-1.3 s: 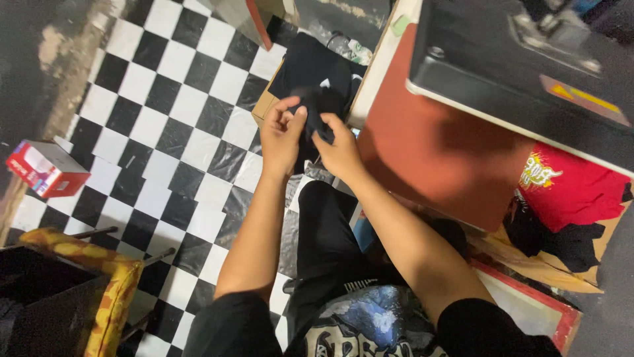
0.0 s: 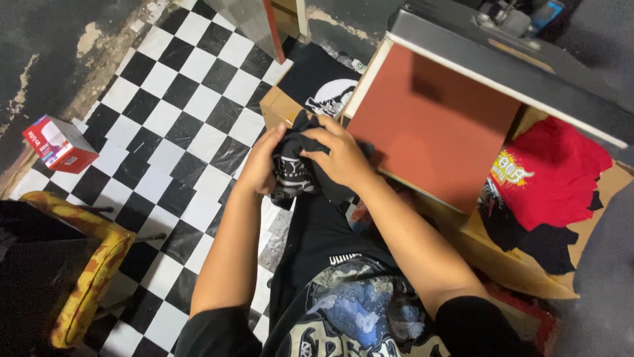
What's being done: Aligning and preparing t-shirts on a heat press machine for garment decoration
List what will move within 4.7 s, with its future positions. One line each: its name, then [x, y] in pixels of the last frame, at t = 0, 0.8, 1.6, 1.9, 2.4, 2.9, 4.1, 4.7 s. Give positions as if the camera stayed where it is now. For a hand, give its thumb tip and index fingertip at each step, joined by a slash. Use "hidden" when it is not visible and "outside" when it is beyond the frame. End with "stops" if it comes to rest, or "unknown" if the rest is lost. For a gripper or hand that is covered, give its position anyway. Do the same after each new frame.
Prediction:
black fabric piece with green-eyed skull print: [302, 159] [156, 102] [346, 133] [388, 140] [408, 177] [411, 193] [397, 198] [402, 191]
black fabric piece with white graphic: [291, 174] [297, 60] [310, 97] stops
left hand: [281, 124]/[288, 131] [139, 99]/[151, 102] [347, 143]/[344, 102] [354, 132]/[351, 124] [419, 174]/[410, 154] [410, 160]/[393, 154] [390, 171]/[386, 160] [383, 165]/[389, 154]
right hand: [300, 154]/[301, 135] [305, 38]/[310, 29] [359, 134]/[360, 119] [412, 134]/[424, 129] [415, 177]/[424, 162] [415, 181]/[420, 174] [423, 174]/[428, 168] [410, 184]/[416, 169]

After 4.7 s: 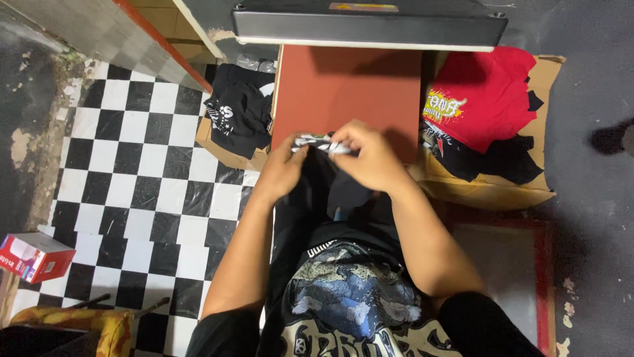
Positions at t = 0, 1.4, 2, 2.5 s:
black fabric piece with green-eyed skull print: [332, 169] [316, 167] [317, 169] [313, 161]
left hand: [305, 151]/[308, 138] [304, 159]/[299, 133] [309, 146]/[300, 132] [298, 153]/[295, 134]
right hand: [334, 159]/[331, 144] [336, 145]/[329, 132] [338, 143]/[337, 133] [319, 149]/[321, 135]

